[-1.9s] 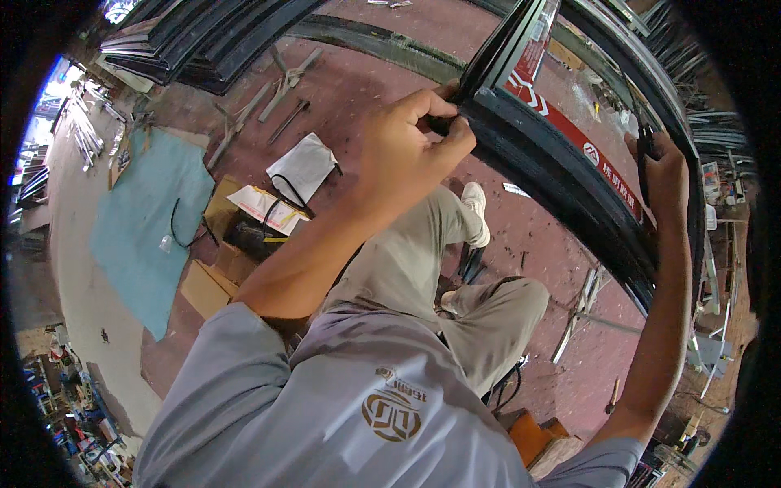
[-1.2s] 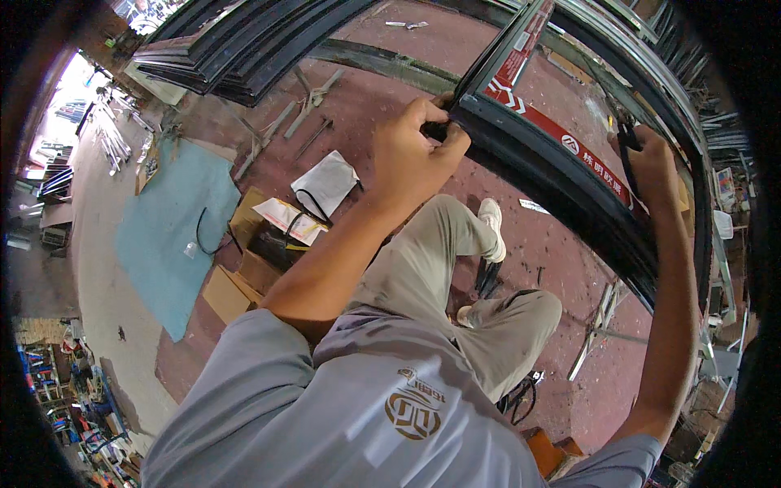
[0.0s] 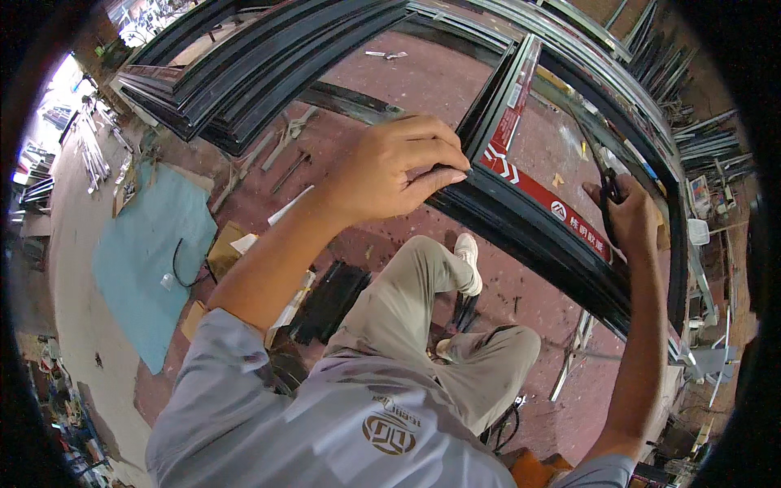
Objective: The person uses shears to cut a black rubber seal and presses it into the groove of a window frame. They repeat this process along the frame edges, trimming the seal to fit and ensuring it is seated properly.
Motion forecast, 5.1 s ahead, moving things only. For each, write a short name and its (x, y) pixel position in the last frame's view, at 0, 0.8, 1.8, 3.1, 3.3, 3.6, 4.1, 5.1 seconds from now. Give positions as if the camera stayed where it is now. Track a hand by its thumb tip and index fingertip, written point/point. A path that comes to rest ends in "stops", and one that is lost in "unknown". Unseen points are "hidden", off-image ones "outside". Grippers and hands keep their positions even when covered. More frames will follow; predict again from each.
black-handled shears: (608, 181) (602, 177) (589, 174) (587, 174) (586, 175) (587, 176) (590, 178) (594, 178)
left hand: (455, 174)/(464, 164) (459, 165)/(460, 151) (465, 159)/(458, 142) (461, 164)/(429, 162) (462, 161)/(428, 157) (460, 161)/(428, 158) (468, 169)/(435, 166) (460, 164)/(431, 173)
right hand: (589, 185)/(616, 196) (584, 187)/(612, 196) (574, 188)/(597, 188) (575, 190)/(601, 193) (574, 191)/(599, 191) (572, 192)/(598, 192) (576, 193)/(599, 195) (579, 194)/(601, 195)

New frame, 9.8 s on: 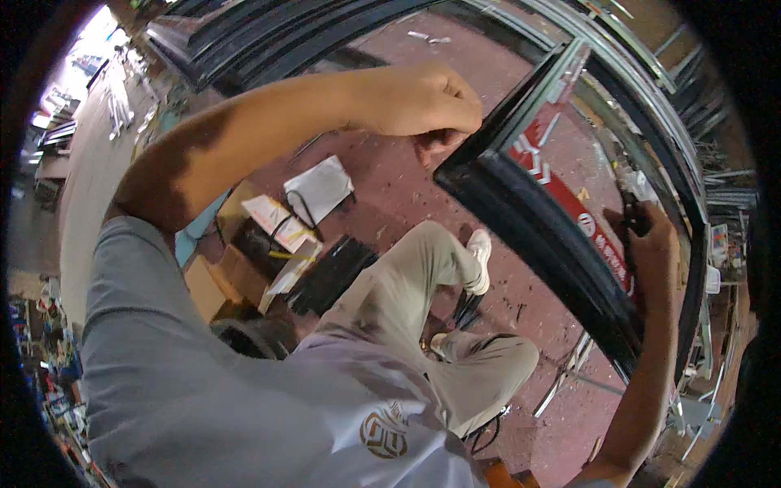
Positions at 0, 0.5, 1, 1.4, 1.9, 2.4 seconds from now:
black-handled shears: (630, 205) hidden hidden hidden hidden (705, 245)
black rubber seal strip: (294, 215) (294, 215) (294, 215) (288, 215) (264, 212) (306, 219)
left hand: (469, 138)/(442, 150) (291, 225)/(292, 229) (267, 254)/(265, 255) (279, 247)/(272, 240) (256, 223)/(261, 224) (303, 218)/(310, 213)
right hand: (613, 211)/(631, 216) (652, 218)/(651, 206) (662, 224)/(662, 219) (671, 229)/(668, 227) (650, 214)/(642, 216) (694, 231)/(689, 244)

